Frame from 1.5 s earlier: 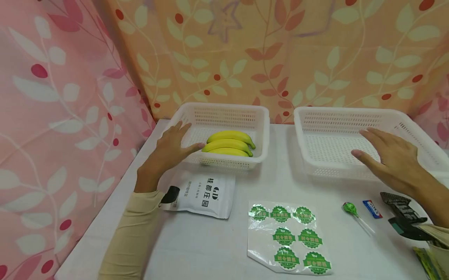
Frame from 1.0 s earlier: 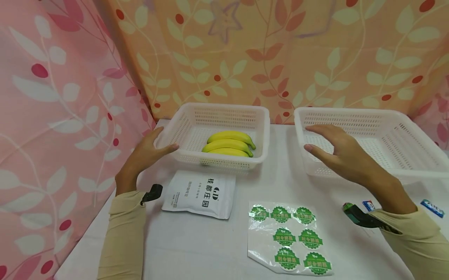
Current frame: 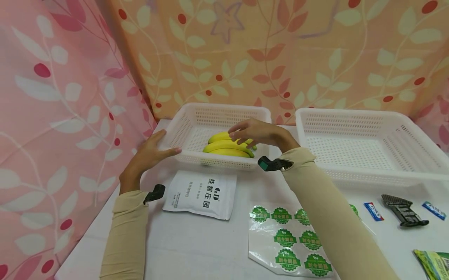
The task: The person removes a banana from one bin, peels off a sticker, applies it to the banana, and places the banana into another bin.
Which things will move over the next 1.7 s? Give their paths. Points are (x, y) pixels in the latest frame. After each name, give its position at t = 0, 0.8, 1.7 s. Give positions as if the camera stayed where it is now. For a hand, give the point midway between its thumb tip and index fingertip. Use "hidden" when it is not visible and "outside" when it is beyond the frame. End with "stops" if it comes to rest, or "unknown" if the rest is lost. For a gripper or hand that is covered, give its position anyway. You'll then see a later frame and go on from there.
yellow banana: (229, 152) (229, 152) (228, 142)
right hand: (229, 137) (228, 148) (235, 143)

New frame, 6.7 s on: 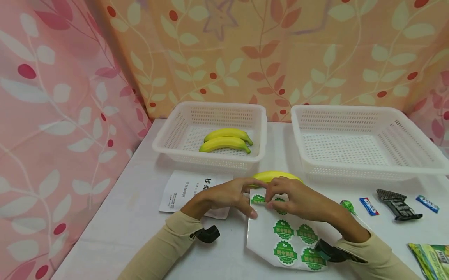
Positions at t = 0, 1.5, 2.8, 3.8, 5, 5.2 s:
round green sticker: (258, 200) (268, 187) (274, 181) (272, 182) (271, 185) (278, 182)
left hand: (263, 203) (261, 188) (274, 182) (272, 183) (268, 187) (273, 183)
right hand: (266, 208) (274, 185) (282, 180) (273, 185) (278, 187) (285, 186)

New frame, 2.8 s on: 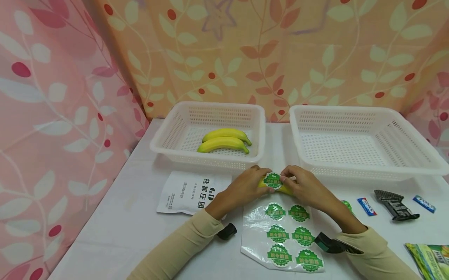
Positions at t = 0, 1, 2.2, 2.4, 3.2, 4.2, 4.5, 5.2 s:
yellow banana: (274, 184) (275, 182) (274, 185) (280, 183) (344, 171) (354, 137) (348, 134) (338, 155)
round green sticker: (272, 181) (271, 182) (270, 185) (277, 182) (342, 169) (352, 134) (345, 131) (332, 152)
left hand: (273, 182) (271, 184) (267, 188) (272, 184) (295, 172) (306, 153) stops
right hand: (281, 180) (272, 185) (277, 188) (284, 187) (351, 173) (361, 141) (355, 135) (343, 155)

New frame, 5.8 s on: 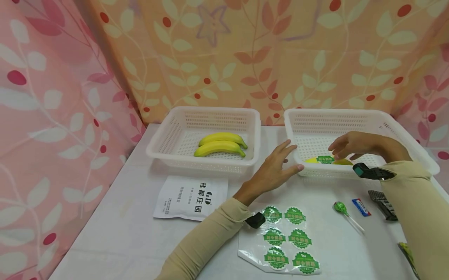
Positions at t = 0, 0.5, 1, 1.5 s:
left hand: (301, 157) (301, 156) (301, 157) (286, 159)
right hand: (333, 157) (320, 155) (311, 168) (312, 168)

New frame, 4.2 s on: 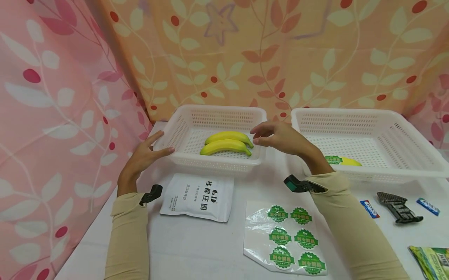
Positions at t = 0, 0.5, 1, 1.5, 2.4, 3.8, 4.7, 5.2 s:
yellow banana: (226, 145) (226, 145) (225, 146) (223, 149) (222, 149) (275, 172) (275, 183) (275, 182)
left hand: (165, 139) (165, 139) (165, 139) (165, 139) (165, 140) (165, 139) (197, 136) (264, 189)
right hand: (252, 139) (230, 137) (227, 139) (227, 146) (229, 148) (286, 175) (283, 184) (283, 183)

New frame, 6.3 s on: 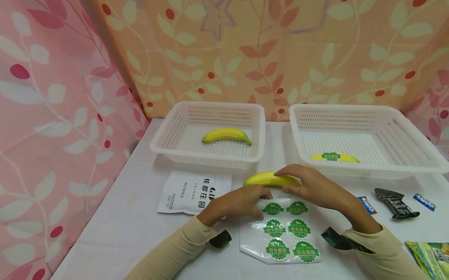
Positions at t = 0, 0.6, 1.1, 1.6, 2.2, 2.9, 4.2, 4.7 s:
round green sticker: (272, 208) (273, 202) (274, 202) (274, 199) (277, 184) (275, 183) stops
left hand: (268, 213) (271, 202) (271, 199) (273, 204) (278, 194) (273, 180) stops
right hand: (279, 185) (275, 207) (274, 206) (283, 202) (286, 185) (280, 183) (280, 182) (272, 186)

